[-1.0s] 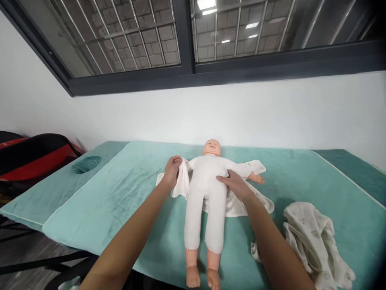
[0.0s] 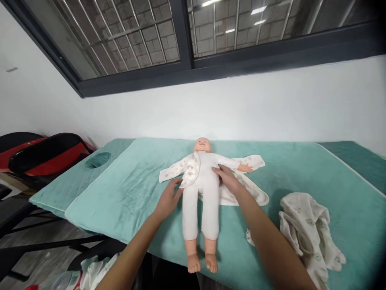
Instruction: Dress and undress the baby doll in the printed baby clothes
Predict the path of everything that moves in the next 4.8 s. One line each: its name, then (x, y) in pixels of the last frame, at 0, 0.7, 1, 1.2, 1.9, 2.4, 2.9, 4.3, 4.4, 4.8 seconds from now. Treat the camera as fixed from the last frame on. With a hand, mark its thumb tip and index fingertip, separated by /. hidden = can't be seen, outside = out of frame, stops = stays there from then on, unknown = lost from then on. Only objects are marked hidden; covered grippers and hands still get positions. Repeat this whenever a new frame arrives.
baby doll: (202, 179) (202, 179) (202, 179) (202, 179) (195, 173) (195, 173) hidden (196, 186) stops
printed baby shirt: (192, 171) (186, 178) (188, 169) (188, 169) (221, 185) (220, 183) (225, 174) (196, 175) stops
left hand: (183, 189)/(184, 181) (176, 207)/(179, 205) (187, 190)/(185, 179) (194, 172)/(190, 176) (230, 163)/(235, 161) (221, 162)/(225, 164) unknown
right hand: (212, 169)/(212, 168) (208, 173)/(207, 170) (208, 172)/(207, 172) (208, 171)/(207, 171) (214, 176)/(209, 168) (239, 164)/(237, 166) (229, 163)/(227, 154) (216, 186)/(219, 192) (217, 188)/(220, 195) (246, 234)/(245, 219)

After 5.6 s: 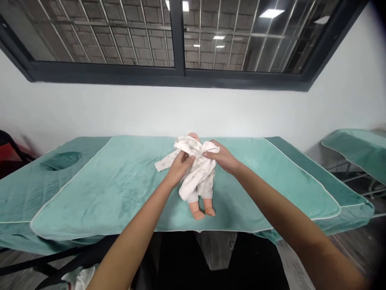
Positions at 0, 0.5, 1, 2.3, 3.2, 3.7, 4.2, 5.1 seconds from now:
printed baby pants: (197, 165) (196, 173) (199, 170) (207, 166) (192, 181) (199, 184) (198, 193) (204, 218)
left hand: (196, 156)/(196, 150) (197, 139)/(194, 133) (213, 132)/(208, 127) (223, 168)/(215, 156) unknown
right hand: (206, 154)/(206, 149) (205, 170)/(206, 141) (221, 140)/(213, 142) (236, 141)/(223, 138) (230, 187)/(213, 175) (237, 198)/(215, 188) (220, 189)/(205, 181) (220, 203)/(218, 202)

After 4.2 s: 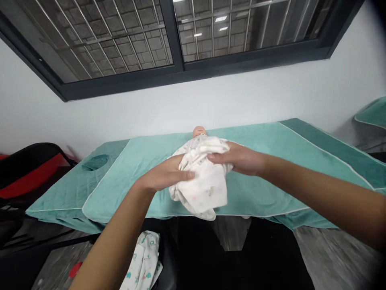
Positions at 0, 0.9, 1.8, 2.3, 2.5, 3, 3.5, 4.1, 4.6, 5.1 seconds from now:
printed baby pants: (202, 179) (214, 203) (211, 183) (206, 176) (205, 175) (204, 172) (203, 178) (203, 178) (206, 174) (201, 176)
left hand: (198, 172)/(205, 164) (221, 185)/(219, 184) unknown
right hand: (211, 169)/(201, 165) (226, 189)/(224, 188) (222, 160)/(219, 160) (222, 155)/(217, 157) (205, 158)/(208, 159) (205, 154)/(202, 154) (205, 168)/(200, 166) (204, 169)/(198, 165) (203, 155)/(197, 157) (205, 160)/(198, 156)

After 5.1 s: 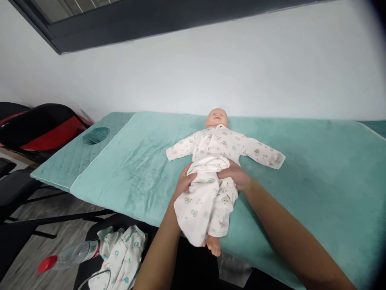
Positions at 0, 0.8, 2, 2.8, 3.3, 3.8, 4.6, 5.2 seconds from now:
printed baby shirt: (218, 144) (218, 144) (218, 144) (218, 144) (218, 144) (217, 152) (249, 153) (249, 153)
printed baby pants: (205, 200) (212, 197) (209, 228) (209, 226) (207, 219) (207, 219) (203, 215) (208, 208)
right hand: (215, 178)/(207, 165) (214, 174)/(206, 165) (207, 215)/(206, 206) (213, 217)/(203, 205) (231, 178)/(216, 167) (238, 163)/(239, 167) (207, 188)/(211, 188) (232, 169)/(233, 171)

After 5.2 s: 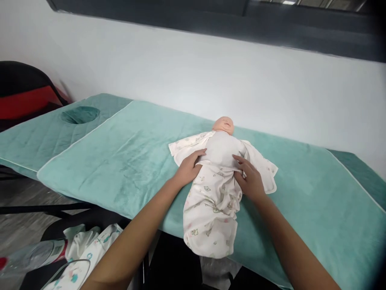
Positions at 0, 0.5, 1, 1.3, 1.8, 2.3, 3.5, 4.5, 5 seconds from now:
printed baby pants: (211, 208) (214, 197) (217, 195) (215, 201) (216, 202) (213, 194) (217, 191) (217, 192) (216, 189)
left hand: (199, 165)/(207, 155) (202, 162)/(201, 157) (207, 217)/(197, 199) (205, 233)/(197, 201) (181, 211)/(182, 202) (207, 146)/(205, 149) (204, 163)/(201, 162) (205, 151)/(202, 153) (209, 139)/(207, 141)
right hand: (237, 172)/(238, 175) (234, 158)/(236, 157) (234, 159)/(232, 151) (235, 159)/(233, 151) (233, 162)/(234, 158) (234, 154)/(234, 159) (238, 164)/(244, 165) (240, 157)/(236, 154) (239, 146)/(239, 151)

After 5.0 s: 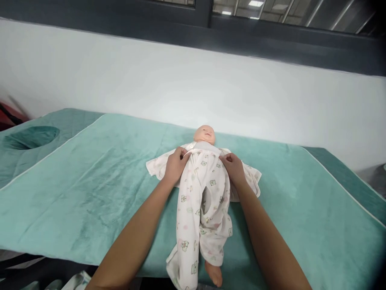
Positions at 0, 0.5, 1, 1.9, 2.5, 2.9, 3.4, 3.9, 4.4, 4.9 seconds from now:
baby doll: (204, 168) (204, 168) (204, 168) (204, 168) (201, 167) (203, 169) (201, 170) (201, 170) (199, 177) (204, 185)
printed baby pants: (202, 209) (201, 207) (199, 205) (202, 202) (194, 198) (202, 203) (199, 196) (199, 194) (193, 198) (198, 198)
left hand: (190, 153)/(187, 156) (183, 165)/(185, 165) (184, 153)/(183, 154) (186, 174)/(190, 167) (189, 165)/(189, 161) (189, 160)/(187, 160) (178, 170)/(174, 167) (185, 259)/(180, 237) (158, 268)/(153, 244) (199, 273)/(204, 249)
right hand: (222, 157)/(223, 163) (207, 155)/(213, 156) (211, 146)/(216, 149) (219, 174)/(212, 164) (214, 165)/(211, 158) (219, 158)/(213, 159) (228, 165)/(227, 166) (199, 269)/(190, 266) outside (214, 268)/(208, 269)

